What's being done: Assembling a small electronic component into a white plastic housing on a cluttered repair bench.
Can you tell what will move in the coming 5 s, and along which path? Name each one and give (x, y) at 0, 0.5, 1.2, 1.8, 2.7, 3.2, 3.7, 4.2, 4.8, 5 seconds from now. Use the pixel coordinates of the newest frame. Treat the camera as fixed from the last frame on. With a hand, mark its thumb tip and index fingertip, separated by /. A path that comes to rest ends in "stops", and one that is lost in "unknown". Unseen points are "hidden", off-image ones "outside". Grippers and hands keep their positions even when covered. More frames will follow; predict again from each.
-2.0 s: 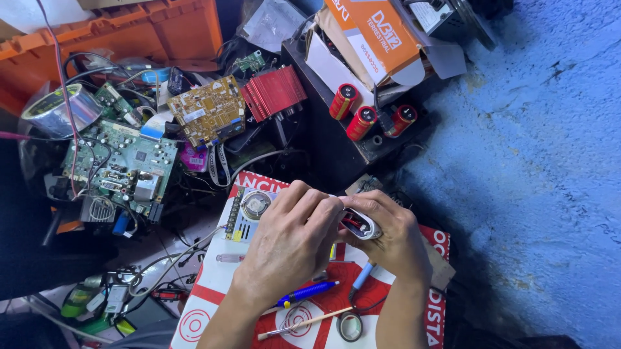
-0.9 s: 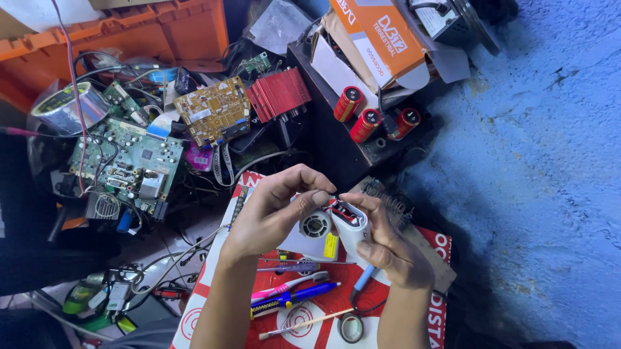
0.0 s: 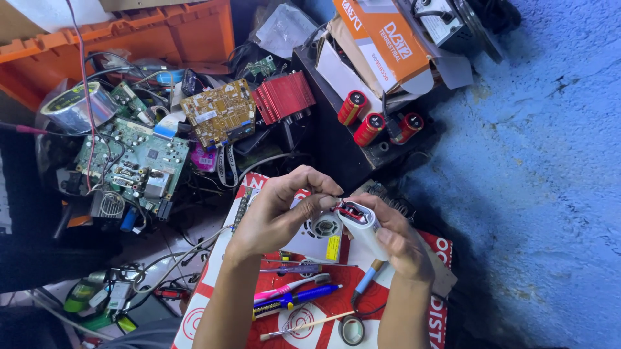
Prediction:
white oval plastic housing: (362, 226) (337, 219) (345, 228) (347, 226) (349, 217) (346, 219) (329, 220) (331, 223) (329, 222) (328, 218)
white cylindrical plastic part with wires: (325, 224) (307, 218) (312, 227) (315, 228) (319, 226) (316, 227) (307, 230) (310, 232) (313, 233) (317, 235)
left hand: (332, 202)/(339, 201) (319, 198)/(323, 195) (329, 210)/(334, 206) (328, 207)/(331, 203) (324, 200)/(329, 197) (323, 204)/(329, 200) (314, 211)/(315, 210) (320, 212)/(325, 212) (311, 215)/(315, 214) (316, 218)/(318, 220)
right hand: (373, 235)/(338, 203) (330, 249)/(338, 201) (334, 254)/(345, 207) (339, 254)/(344, 206) (364, 247)/(342, 201) (359, 255)/(342, 200) (320, 241)/(314, 204) (321, 233)/(323, 204) (327, 222)/(323, 210) (334, 218)/(325, 210)

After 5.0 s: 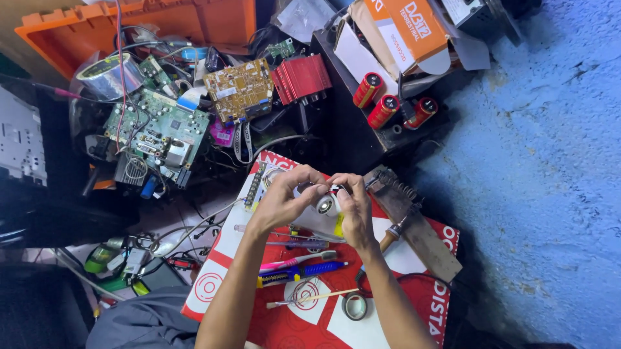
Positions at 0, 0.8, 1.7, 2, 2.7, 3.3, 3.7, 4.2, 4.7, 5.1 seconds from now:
white cylindrical plastic part with wires: (325, 205) (322, 204) (324, 207) (323, 207) (321, 207) (317, 201) stops
left hand: (325, 189)/(327, 191) (326, 188)/(329, 192) (326, 191)/(326, 197) (325, 191)/(325, 197) (325, 188)/(327, 193) (325, 188)/(328, 182) (325, 198)/(320, 177) (326, 198)/(326, 181) (330, 202)/(329, 183) (332, 202)/(331, 183)
right hand: (343, 190)/(334, 184) (338, 184)/(333, 191) (341, 186)/(334, 194) (340, 186)/(333, 194) (338, 220)/(337, 179) (329, 221)/(333, 185) stops

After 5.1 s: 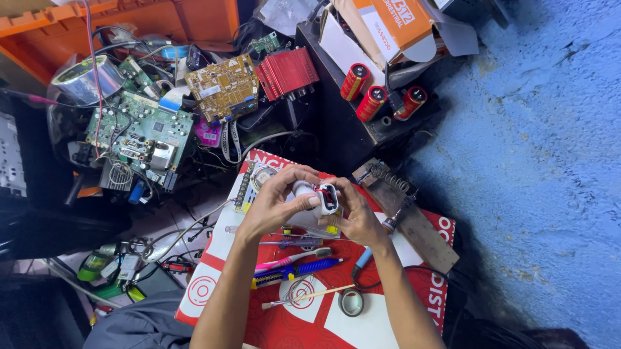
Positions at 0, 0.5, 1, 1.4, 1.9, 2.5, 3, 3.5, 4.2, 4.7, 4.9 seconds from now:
white oval plastic housing: (329, 198) (329, 198) (331, 194) (329, 194) (329, 186) (333, 188) (338, 192) (336, 191) (326, 183) (342, 221) (344, 224)
white cylindrical plastic part with wires: (305, 194) (306, 196) (305, 196) (307, 200) (307, 199) (307, 211) (313, 219) (312, 215) (323, 205) (366, 214) (369, 215)
left hand: (321, 199)/(319, 180) (318, 196)/(320, 182) (314, 193)/(317, 190) (312, 187)/(315, 189) (306, 187)/(310, 185) (305, 193)/(308, 192) (308, 197)/(313, 195) (308, 196)/(313, 195) (336, 239)/(324, 209) (350, 276)/(336, 241) (351, 273)/(336, 239)
right hand: (318, 221)/(321, 187) (319, 224)/(326, 180) (323, 197)/(322, 191) (321, 204)/(321, 190) (321, 191)/(316, 171) (321, 189)/(320, 188) (326, 190)/(324, 194) (325, 189)/(323, 194) (336, 184)/(329, 187) (366, 185)/(362, 181) (366, 182)/(363, 181)

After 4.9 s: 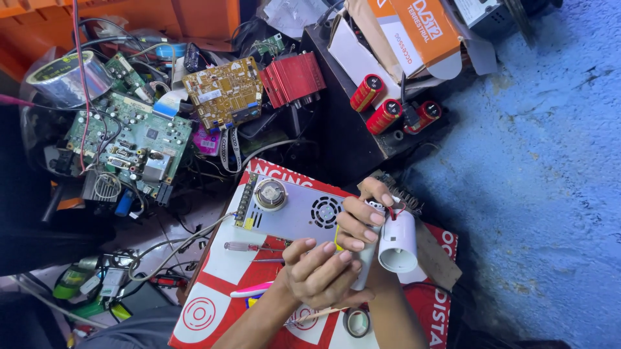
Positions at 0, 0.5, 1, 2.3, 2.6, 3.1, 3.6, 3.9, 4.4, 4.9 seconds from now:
white oval plastic housing: (367, 249) (347, 200) (351, 208) hidden hidden hidden hidden hidden (343, 213) (336, 204)
white cylindrical plastic part with wires: (398, 242) (314, 197) (322, 218) (316, 233) (319, 234) (322, 235) (324, 237) (325, 237) (314, 232) (305, 205)
left hand: (372, 301)/(358, 264) (305, 210)/(286, 177) (331, 207)/(333, 203) (322, 214)/(321, 213) (323, 218)/(321, 218) (325, 212)/(324, 214) (328, 215)/(327, 216) (330, 216)/(329, 218) (323, 212)/(321, 214) (316, 213)/(312, 189)
right hand: (393, 206)/(391, 205) (345, 193)/(339, 196) (343, 200)/(339, 202) (332, 210)/(328, 214) (335, 208)/(330, 214) (335, 209)/(335, 210) (334, 208)/(332, 211) (340, 207)/(338, 210) (336, 223)/(338, 189) (322, 218)/(323, 192)

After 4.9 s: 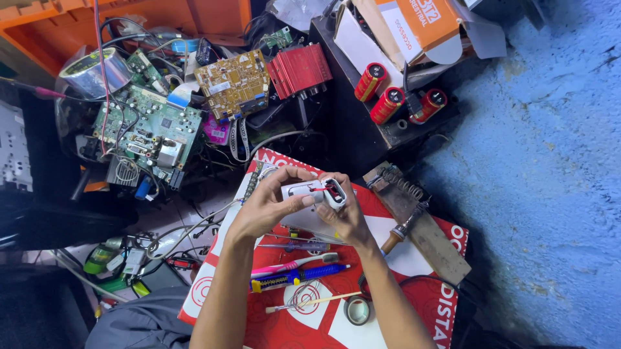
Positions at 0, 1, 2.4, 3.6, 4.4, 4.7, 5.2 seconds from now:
white oval plastic housing: (334, 194) (329, 194) (328, 197) (349, 194) (349, 194) (351, 195) (354, 194)
white cylindrical plastic part with wires: (302, 193) (298, 180) (296, 181) (331, 222) (312, 191) (315, 196) (318, 203)
left hand: (311, 200)/(309, 178) (307, 196)/(299, 166) (301, 188)/(298, 158) (323, 211)/(323, 205) (319, 207)/(317, 177) (317, 208)/(317, 178) (322, 217)/(325, 187)
right hand: (319, 207)/(322, 182) (325, 220)/(324, 178) (322, 223)/(325, 177) (346, 214)/(337, 185) (338, 193)/(350, 182) (338, 192)/(356, 182) (337, 188)/(358, 180)

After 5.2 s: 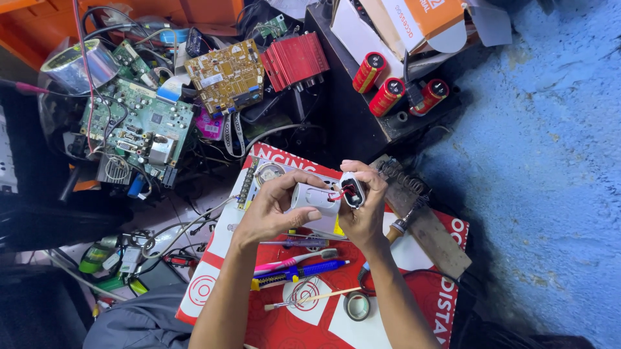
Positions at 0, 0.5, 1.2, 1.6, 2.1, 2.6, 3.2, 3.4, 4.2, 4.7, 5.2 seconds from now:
white oval plastic housing: (352, 191) (354, 192) (356, 198) (362, 201) (328, 184) (319, 184) (336, 185) (340, 191) (343, 196) stops
white cylindrical plastic part with wires: (315, 201) (316, 200) (318, 206) (327, 217) (307, 205) (291, 216) (304, 210) (302, 208) (305, 199) stops
left hand: (319, 215)/(322, 185) (321, 219)/(322, 188) (318, 221)/(323, 193) (319, 236)/(332, 200) (318, 211)/(310, 190) (275, 210)/(303, 187) (321, 247)/(316, 186) (312, 229)/(316, 188) (309, 218)/(314, 182) stops
right hand: (334, 186)/(356, 177) (334, 186)/(357, 178) (339, 189)/(365, 190) (339, 196)/(366, 189) (320, 189)/(321, 170) (309, 187)/(315, 174) (325, 192)/(339, 174) (327, 198)/(348, 179) (332, 193)/(349, 185) (335, 194)/(347, 190) (336, 195)/(350, 191)

